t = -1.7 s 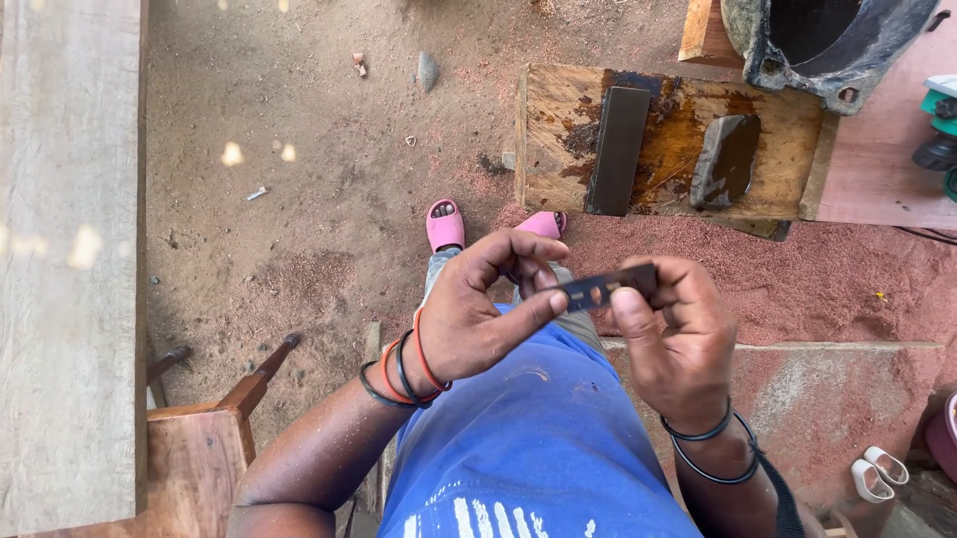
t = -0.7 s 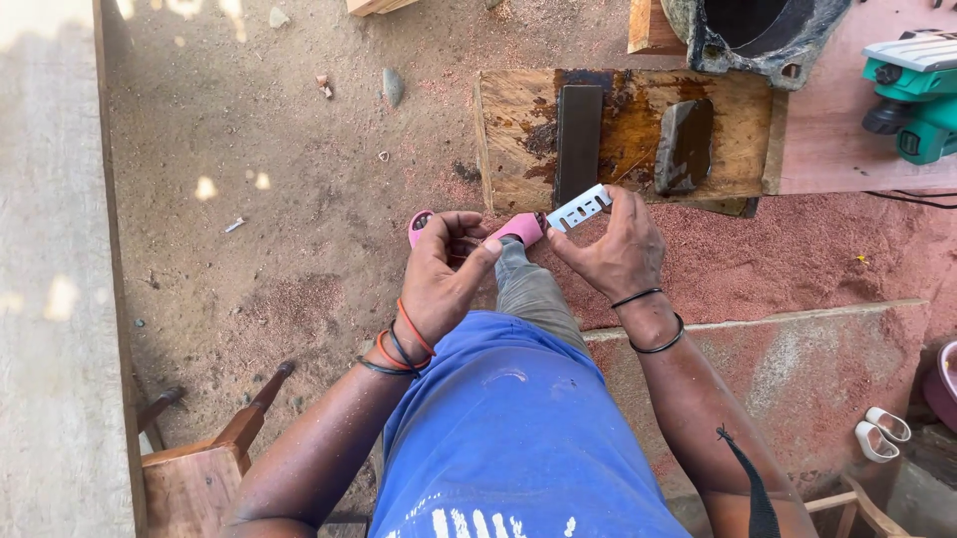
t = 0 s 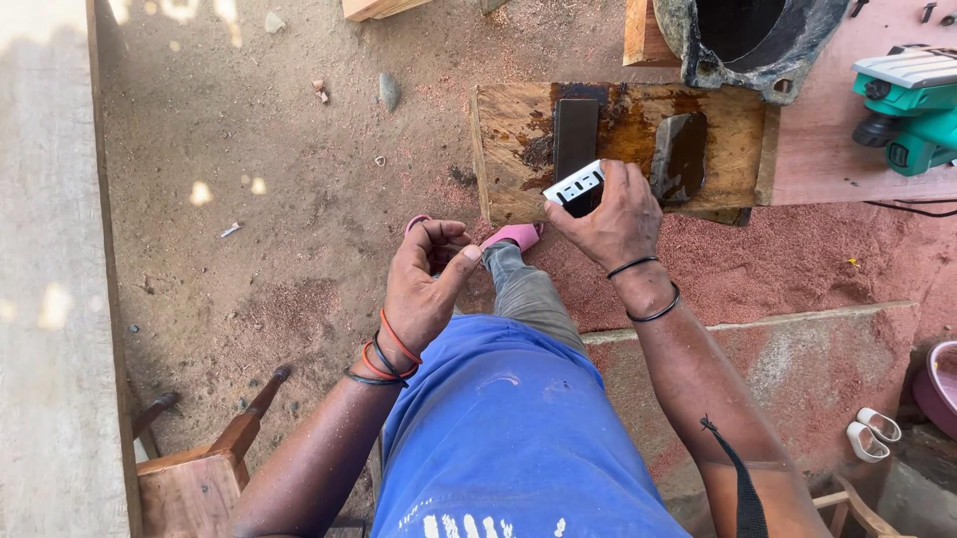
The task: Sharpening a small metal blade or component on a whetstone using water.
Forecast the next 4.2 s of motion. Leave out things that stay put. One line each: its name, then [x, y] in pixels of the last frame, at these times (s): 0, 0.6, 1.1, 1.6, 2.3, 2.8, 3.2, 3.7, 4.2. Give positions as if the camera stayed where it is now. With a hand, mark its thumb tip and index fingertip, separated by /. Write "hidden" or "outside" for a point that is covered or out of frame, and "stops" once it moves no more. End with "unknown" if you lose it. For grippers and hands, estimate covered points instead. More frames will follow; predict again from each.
small slotted metal planer blade: [574, 184] [576, 176] [577, 181] [602, 133] [586, 267] [577, 287] [574, 293] [566, 304] [562, 319]
left hand: [474, 253]/[462, 230] [469, 246]/[457, 224] [467, 245]/[458, 224] [462, 245]/[452, 224] [519, 284]/[534, 236] [521, 304]/[532, 254] [522, 303]/[533, 259] [526, 303]/[539, 264] [520, 293]/[548, 266]
right hand: [547, 207]/[599, 172] [554, 196]/[609, 156] [551, 208]/[603, 165] [579, 155]/[628, 122] [548, 317]/[643, 220] [541, 342]/[630, 245] [537, 351]/[629, 250] [531, 356]/[620, 260] [525, 375]/[613, 277]

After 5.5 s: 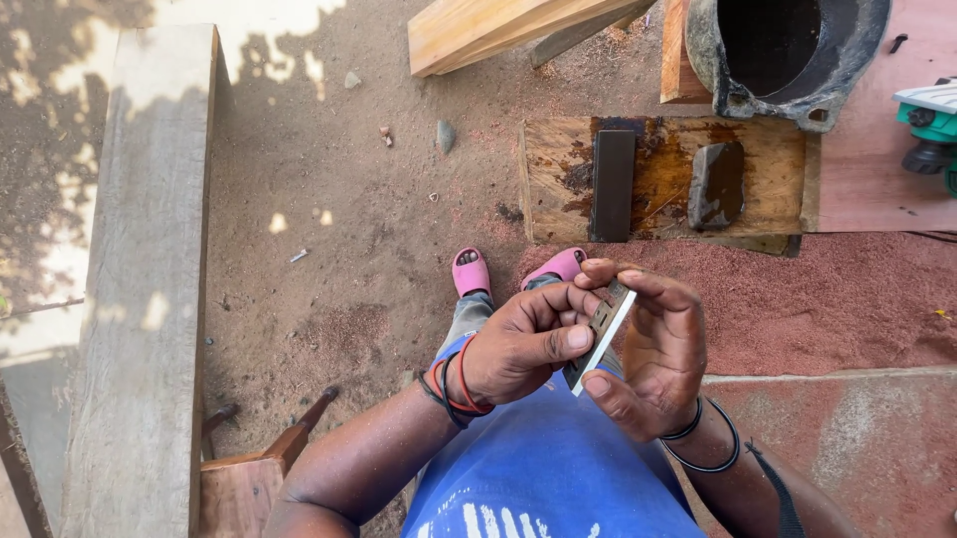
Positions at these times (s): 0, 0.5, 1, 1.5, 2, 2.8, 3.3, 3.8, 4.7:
small slotted metal planer blade: [600, 336] [601, 338] [602, 340] [603, 339] [602, 335] [560, 260] [761, 187] [743, 56] [655, 195]
left hand: [583, 332]/[599, 319] [581, 338]/[598, 320] [583, 340]/[600, 318] [585, 339]/[600, 317] [583, 334]/[598, 316] [557, 268]/[552, 254] [643, 302]/[631, 275] [493, 354]/[469, 351] [456, 333]/[441, 332]
right hand: [590, 378]/[631, 276] [607, 355]/[629, 279] [647, 328]/[634, 288] [651, 314]/[635, 285] [634, 329]/[632, 279] [594, 318]/[586, 280] [819, 165]/[813, 154] [744, 35]/[744, 29] [655, 177]/[657, 170]

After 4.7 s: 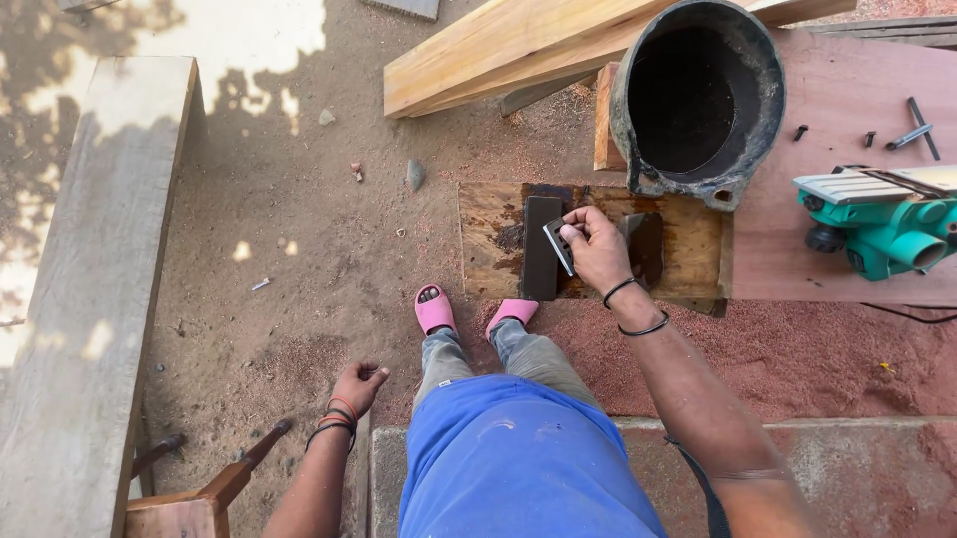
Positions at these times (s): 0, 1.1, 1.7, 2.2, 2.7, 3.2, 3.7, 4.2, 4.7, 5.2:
small slotted metal planer blade: [564, 247] [552, 240] [540, 263] [548, 262] [546, 202] [542, 275] [544, 244] [552, 212] [555, 281] [554, 252]
left hand: [389, 369]/[377, 366] [361, 375]/[352, 375] [370, 371]/[362, 371] stops
right hand: [563, 230]/[565, 223] [562, 253]/[536, 216] [555, 280]/[527, 240] [560, 283]/[533, 248] [555, 215]/[529, 176] [559, 283]/[530, 244] [559, 263]/[532, 228] [564, 231]/[542, 190] [560, 287]/[543, 251] [558, 265]/[540, 228]

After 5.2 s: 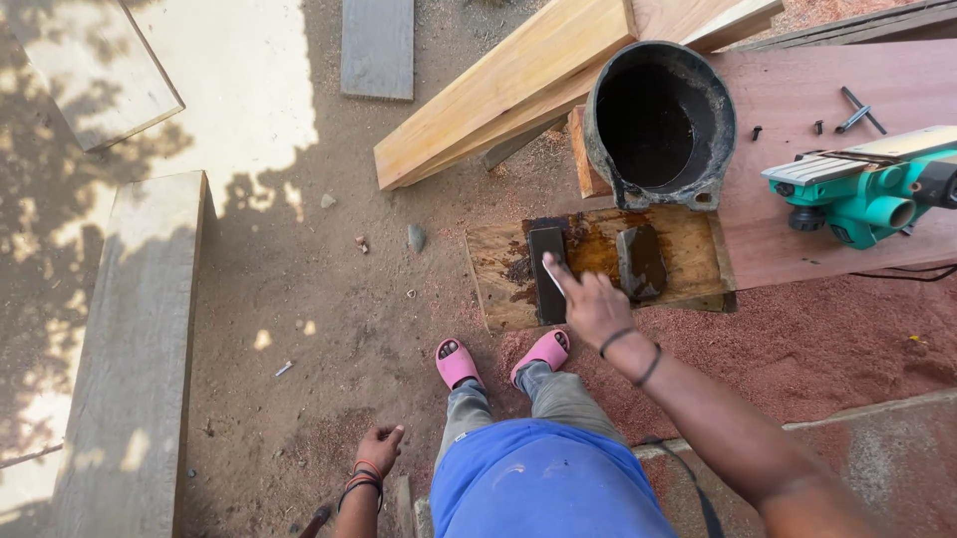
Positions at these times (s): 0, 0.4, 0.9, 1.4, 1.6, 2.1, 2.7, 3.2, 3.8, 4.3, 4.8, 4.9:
small slotted metal planer blade: [559, 276] [559, 258] [551, 252] [555, 299] [546, 234] [550, 287] [553, 236] [554, 278] [552, 250] [550, 253] [558, 301] [552, 283]
right hand: [566, 289]/[542, 257] [571, 274]/[544, 240] [563, 267]/[539, 233] [563, 303]/[537, 276] [553, 254]/[528, 224] [562, 301]/[534, 269] [564, 257]/[537, 226] [565, 293]/[542, 261] [561, 264]/[538, 232] [558, 270]/[533, 239] [567, 304]/[540, 278] [564, 285]/[537, 259]

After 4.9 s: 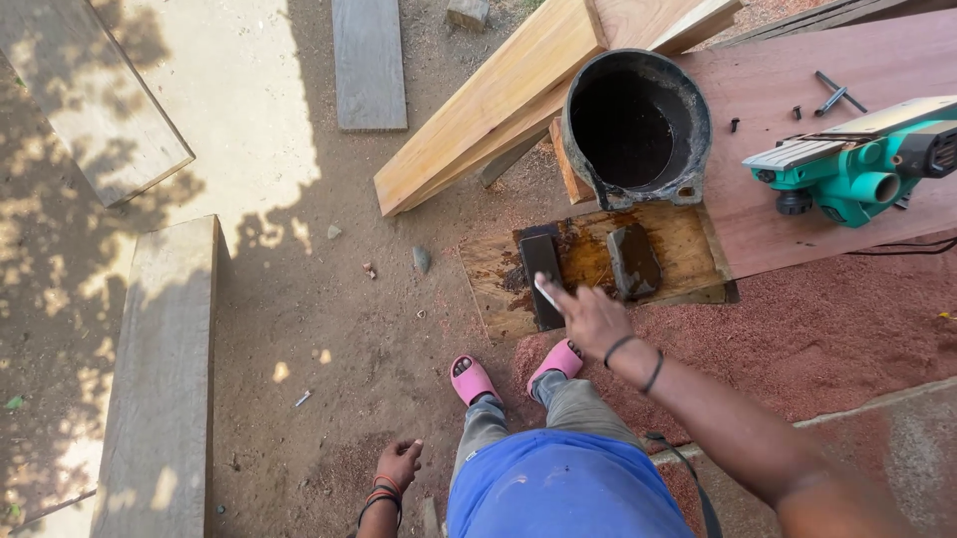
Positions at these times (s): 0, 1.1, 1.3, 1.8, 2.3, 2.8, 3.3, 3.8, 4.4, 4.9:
small slotted metal planer blade: [552, 294] [560, 304] [541, 259] [559, 316] [559, 282] [550, 255] [553, 251] [554, 285] [535, 378] [555, 334]
left hand: [424, 438]/[418, 442] [419, 442]/[414, 446] [425, 447]/[418, 452] [424, 440]/[418, 444] [424, 436]/[418, 439] [423, 441]/[416, 445] [433, 420]/[426, 419] [498, 343]/[481, 314] [524, 400]/[530, 385] [475, 385]/[474, 347]
right hand: [565, 296]/[535, 272] [575, 317]/[545, 291] [552, 272]/[528, 242] [572, 326]/[544, 297] [567, 297]/[543, 268] [562, 275]/[537, 243] [557, 259]/[540, 227] [560, 295]/[557, 292] [548, 408]/[536, 364] [544, 363]/[564, 325]

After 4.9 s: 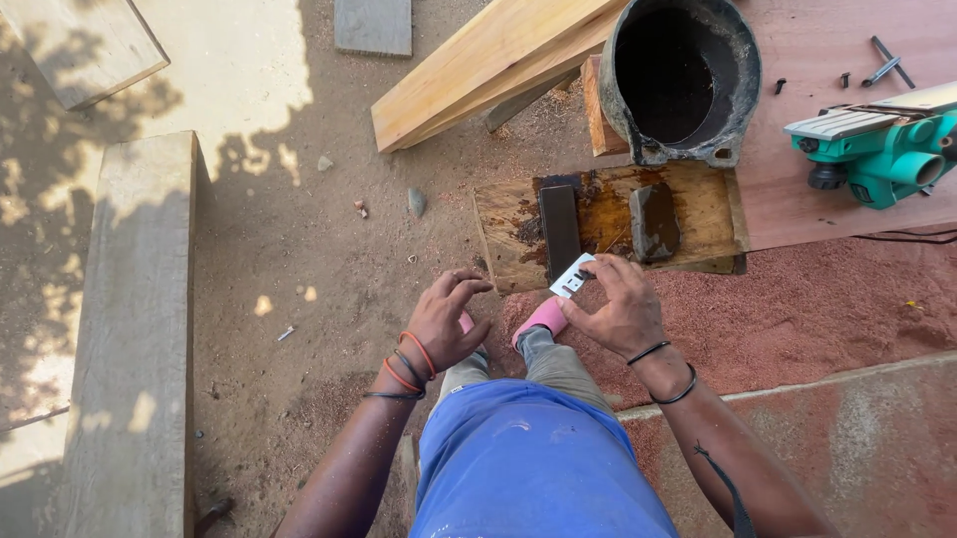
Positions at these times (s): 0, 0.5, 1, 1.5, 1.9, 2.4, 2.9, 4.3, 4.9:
small slotted metal planer blade: [573, 276] [569, 270] [578, 237] [573, 247] [571, 254] [584, 200] [571, 254] [503, 291] [503, 291]
left hand: [487, 325]/[488, 286] [441, 383]/[430, 359] [429, 385]/[416, 366] [421, 390]/[406, 376] [420, 394]/[402, 381] [420, 397]/[401, 387] [417, 405]/[400, 394] [460, 310]/[478, 274] [462, 311]/[476, 279]
right hand: [560, 305]/[583, 268] [552, 299]/[576, 264] [560, 263]/[581, 235] [560, 274]/[584, 246] [553, 281]/[575, 251] [565, 225]/[589, 200] [553, 284]/[576, 252] [483, 342]/[531, 266] [480, 343]/[527, 267]

